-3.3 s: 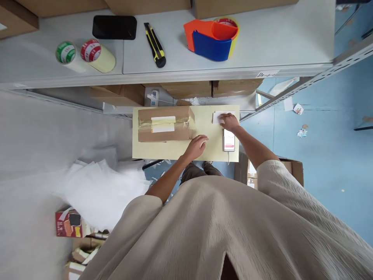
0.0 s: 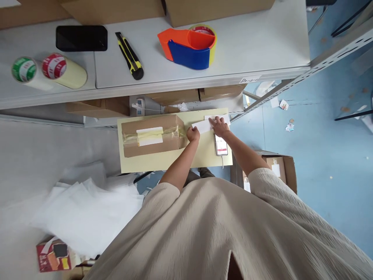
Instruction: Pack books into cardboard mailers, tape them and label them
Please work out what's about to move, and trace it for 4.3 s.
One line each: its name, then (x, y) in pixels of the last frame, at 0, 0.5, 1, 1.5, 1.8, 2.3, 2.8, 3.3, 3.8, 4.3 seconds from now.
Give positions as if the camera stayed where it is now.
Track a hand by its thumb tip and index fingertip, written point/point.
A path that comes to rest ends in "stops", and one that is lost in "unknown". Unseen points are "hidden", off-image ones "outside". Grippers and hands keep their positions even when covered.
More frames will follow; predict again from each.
white shipping label: (202, 126) (201, 125) (196, 122) (153, 133) (142, 140) (127, 150) (124, 152) (124, 153) (119, 156) (105, 151)
left hand: (195, 127)/(197, 130) (193, 128)/(196, 130) (193, 127)/(193, 122) (153, 148)/(157, 138) (139, 155)/(141, 144) (111, 166)/(115, 158) (102, 170)/(111, 163) (102, 170)/(112, 163) (93, 168)/(100, 170) (28, 204)/(41, 204)
right hand: (208, 129)/(208, 118) (210, 131)/(210, 119) (204, 122)/(206, 123) (141, 157)/(154, 151) (124, 163)/(136, 158) (87, 180)/(111, 169) (95, 175)/(107, 169) (94, 175)/(104, 172) (97, 172)/(104, 170) (103, 156)/(102, 156)

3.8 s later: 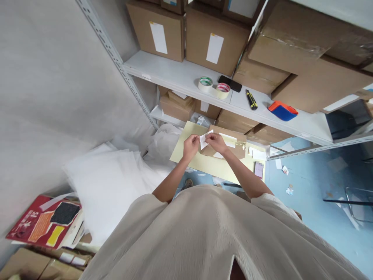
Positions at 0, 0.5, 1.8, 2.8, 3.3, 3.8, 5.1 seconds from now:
taped cardboard mailer: (225, 142) (225, 142) (225, 142) (225, 142) (225, 142) (225, 142) (241, 141)
white shipping label: (206, 139) (181, 134) (185, 135) (227, 137) (224, 139) (223, 140) (241, 142)
left hand: (199, 137)/(199, 141) (130, 140)/(134, 145) (178, 132)/(180, 133) (219, 136)/(217, 129) (216, 138)/(218, 136) (220, 149)/(224, 139) (221, 143)/(222, 131)
right hand: (206, 140)/(207, 141) (191, 135)/(191, 135) (190, 132)/(188, 131) (236, 140)/(237, 137) (232, 143)/(232, 139) (221, 147)/(222, 138) (257, 156)/(258, 155)

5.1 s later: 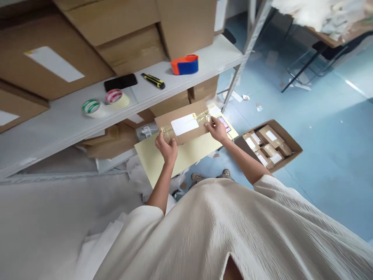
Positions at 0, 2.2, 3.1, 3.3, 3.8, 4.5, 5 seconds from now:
taped cardboard mailer: (184, 124) (263, 135) stops
white shipping label: (185, 124) (266, 131) (265, 133) (264, 133) (263, 133) stops
left hand: (173, 141)/(163, 131) (256, 132)/(255, 125) (256, 132)/(255, 125) (256, 132)/(254, 125) (256, 133)/(254, 125) (252, 142)/(253, 136) (258, 139)/(259, 132)

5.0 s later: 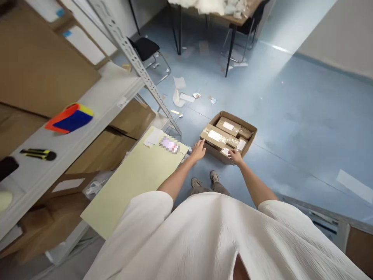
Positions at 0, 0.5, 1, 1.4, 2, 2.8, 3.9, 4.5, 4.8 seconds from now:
red book: hidden outside outside outside outside outside outside (125, 264) (133, 213)
left hand: (205, 148)/(205, 139) (183, 172)/(177, 164) (172, 240)/(161, 239) outside outside outside outside (138, 272)/(140, 269) (144, 223)/(145, 222)

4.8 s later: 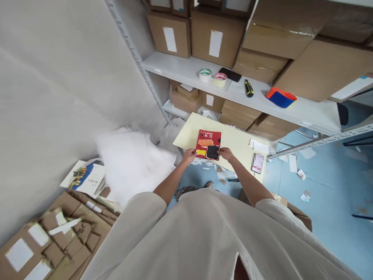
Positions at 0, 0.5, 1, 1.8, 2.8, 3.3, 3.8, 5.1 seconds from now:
red book: (208, 145) (219, 145) (217, 140) (219, 140) (215, 135) (215, 136) (221, 132) (198, 126)
left hand: (198, 153)/(198, 153) (208, 151)/(207, 151) (206, 144)/(210, 140) (209, 147)/(212, 143) (210, 138)/(209, 133) (208, 147)/(211, 142) unknown
right hand: (215, 152)/(217, 152) (225, 154)/(224, 155) (225, 149)/(225, 148) (223, 144)/(224, 147) unknown

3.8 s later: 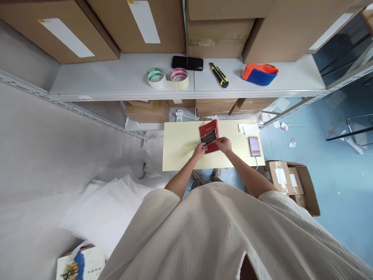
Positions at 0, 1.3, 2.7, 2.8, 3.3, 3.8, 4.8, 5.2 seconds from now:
red book: (210, 136) (181, 138) (176, 135) stops
orange and blue tape dispenser: (260, 74) (260, 74) (258, 75) (258, 75) (253, 106) (242, 144) (247, 148) (247, 148)
right hand: (216, 142)/(217, 141) (194, 157)/(189, 149) (259, 86)/(264, 70) (260, 84)/(263, 69) (254, 118)/(253, 112) (239, 151)/(239, 149) (220, 153)/(218, 152) (199, 170)/(197, 170)

